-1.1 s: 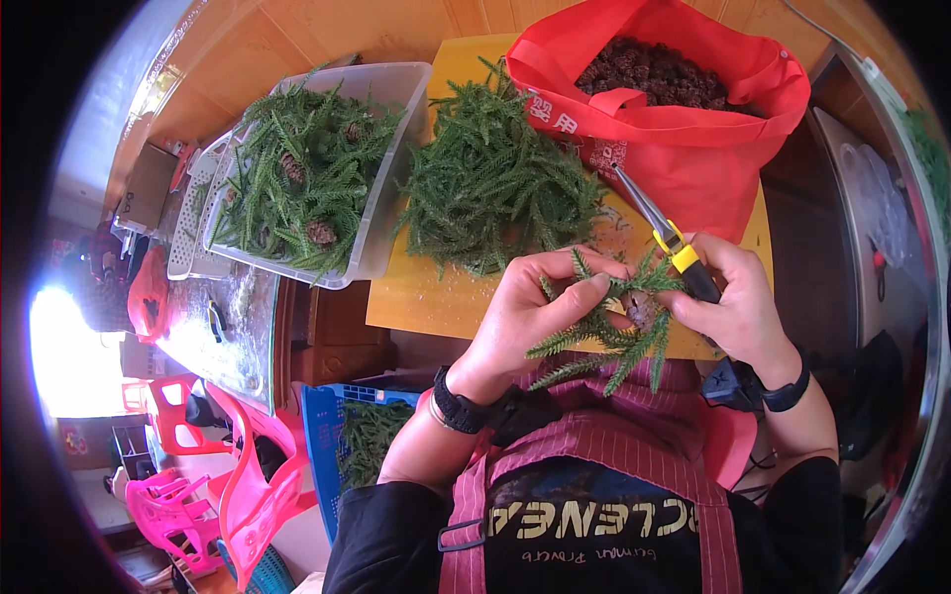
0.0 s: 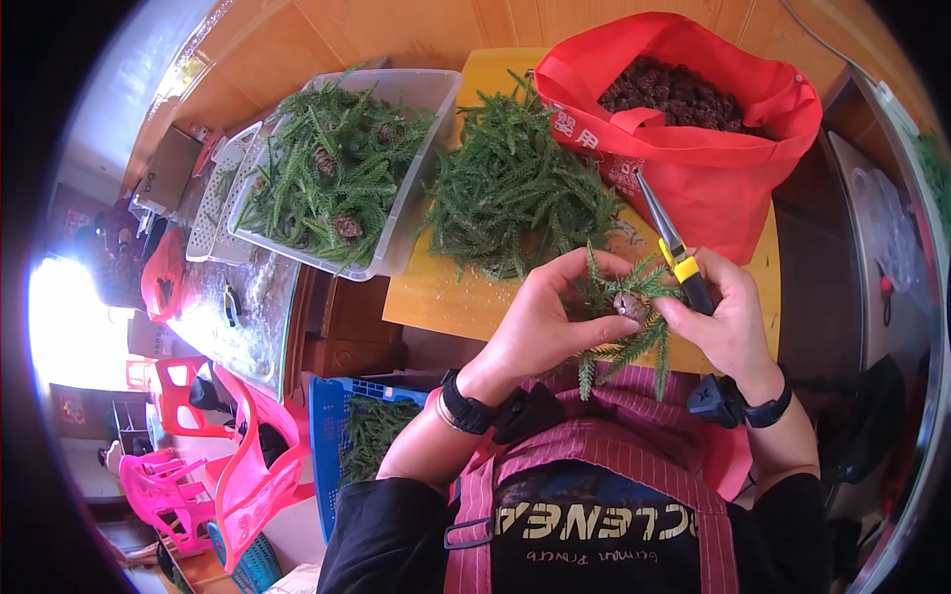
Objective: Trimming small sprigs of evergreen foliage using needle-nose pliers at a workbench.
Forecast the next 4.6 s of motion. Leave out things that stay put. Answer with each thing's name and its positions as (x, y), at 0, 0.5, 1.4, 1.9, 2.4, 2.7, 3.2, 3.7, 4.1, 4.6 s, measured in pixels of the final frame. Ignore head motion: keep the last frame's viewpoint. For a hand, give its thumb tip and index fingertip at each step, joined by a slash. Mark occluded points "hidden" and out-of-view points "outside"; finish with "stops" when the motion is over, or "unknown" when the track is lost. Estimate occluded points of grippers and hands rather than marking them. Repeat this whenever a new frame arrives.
yellow and black needle-nose pliers: (676, 255) (706, 250) (782, 280) (742, 301) (735, 295) (744, 306) stops
evergreen sprig with pine cone: (627, 310) (626, 314) (288, 150) stops
left hand: (631, 331)/(632, 274) (590, 309)/(594, 298) (332, 205)/(326, 185) (534, 283)/(531, 244) (531, 308)/(526, 289) (534, 280)/(539, 263) (465, 276)/(462, 269) (505, 310)/(514, 284) (573, 262)/(583, 201) (524, 228)/(527, 158)
right hand: (665, 304)/(668, 281) (675, 298)/(683, 262) (777, 307)/(789, 304) (754, 334)/(766, 318) (716, 302)/(716, 294) (580, 341)/(559, 344) (519, 299)/(504, 285) (549, 293)/(535, 294) (644, 226)/(619, 196) (511, 288)/(506, 166)

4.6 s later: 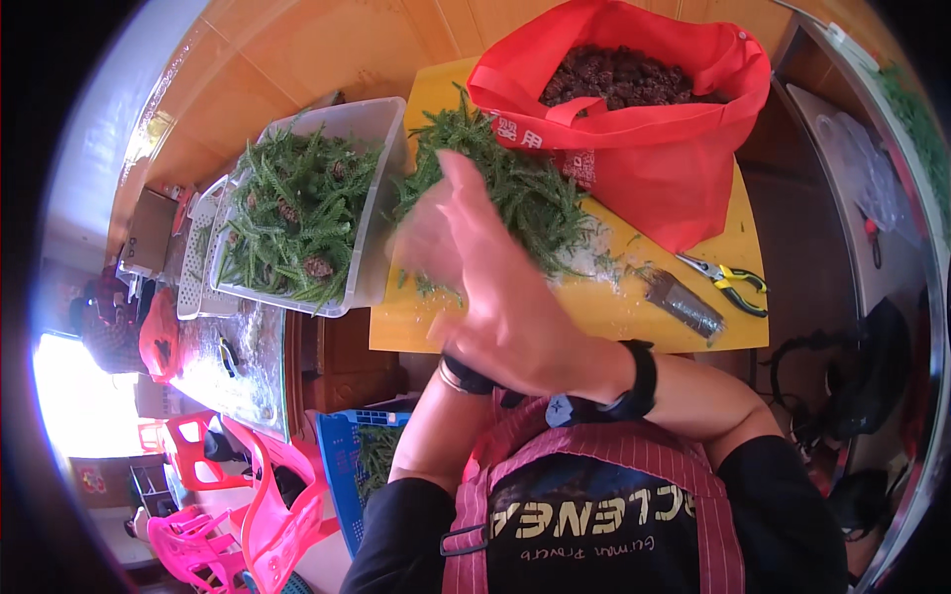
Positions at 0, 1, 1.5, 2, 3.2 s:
left hand: (470, 246)/(470, 175) (371, 239)/(388, 187) unknown
right hand: (458, 308)/(439, 190) (692, 399)/(662, 343) unknown

